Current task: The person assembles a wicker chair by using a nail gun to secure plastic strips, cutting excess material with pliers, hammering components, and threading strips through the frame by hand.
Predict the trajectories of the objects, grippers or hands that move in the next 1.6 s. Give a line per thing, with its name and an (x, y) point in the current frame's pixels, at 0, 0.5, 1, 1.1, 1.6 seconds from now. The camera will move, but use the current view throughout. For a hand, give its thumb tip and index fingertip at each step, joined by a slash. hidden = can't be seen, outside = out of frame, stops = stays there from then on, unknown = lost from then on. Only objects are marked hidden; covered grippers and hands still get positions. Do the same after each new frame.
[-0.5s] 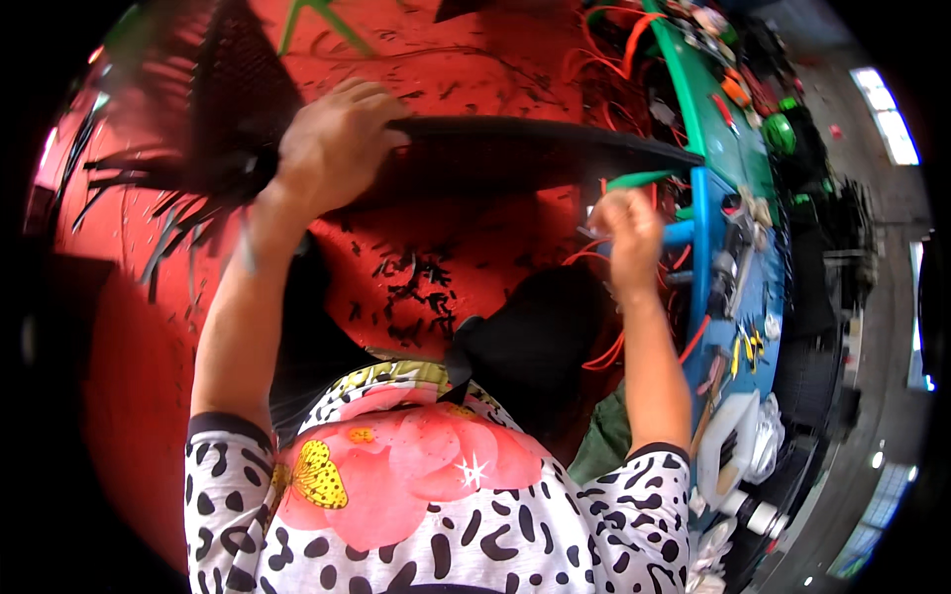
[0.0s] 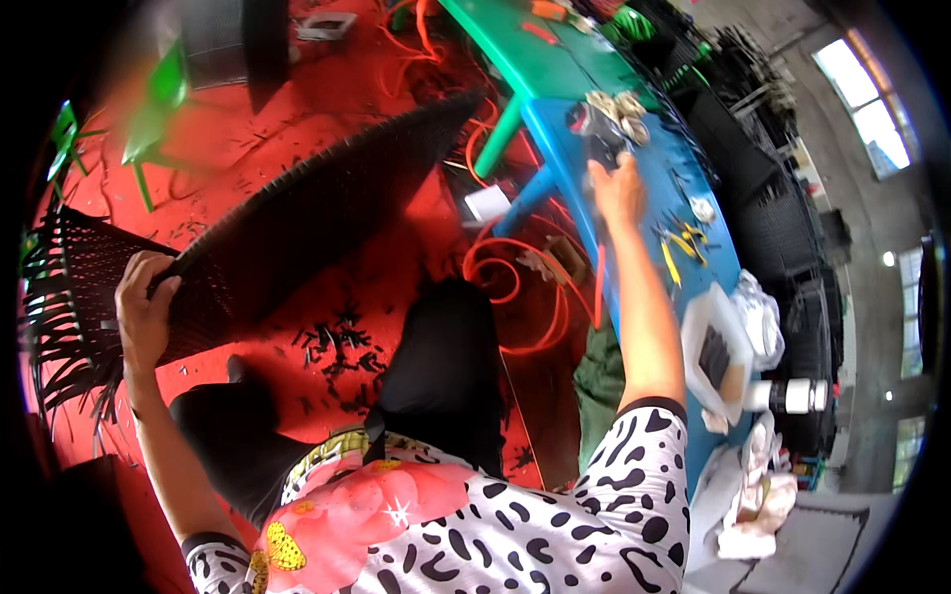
black woven wicker chair frame: (282, 245) (259, 256) (245, 273) (240, 282) (234, 351)
gray pneumatic nail gun: (606, 153) (606, 155) (610, 138) (590, 125) (309, 280)
left hand: (170, 277)/(167, 261) (198, 289)/(189, 269) (209, 260)/(198, 252) (217, 259)/(207, 246) (222, 275)/(221, 255)
right hand: (591, 162)/(619, 159) (591, 176)/(611, 169) (566, 167)/(587, 144) (545, 173)/(557, 158) (292, 387)/(310, 364)

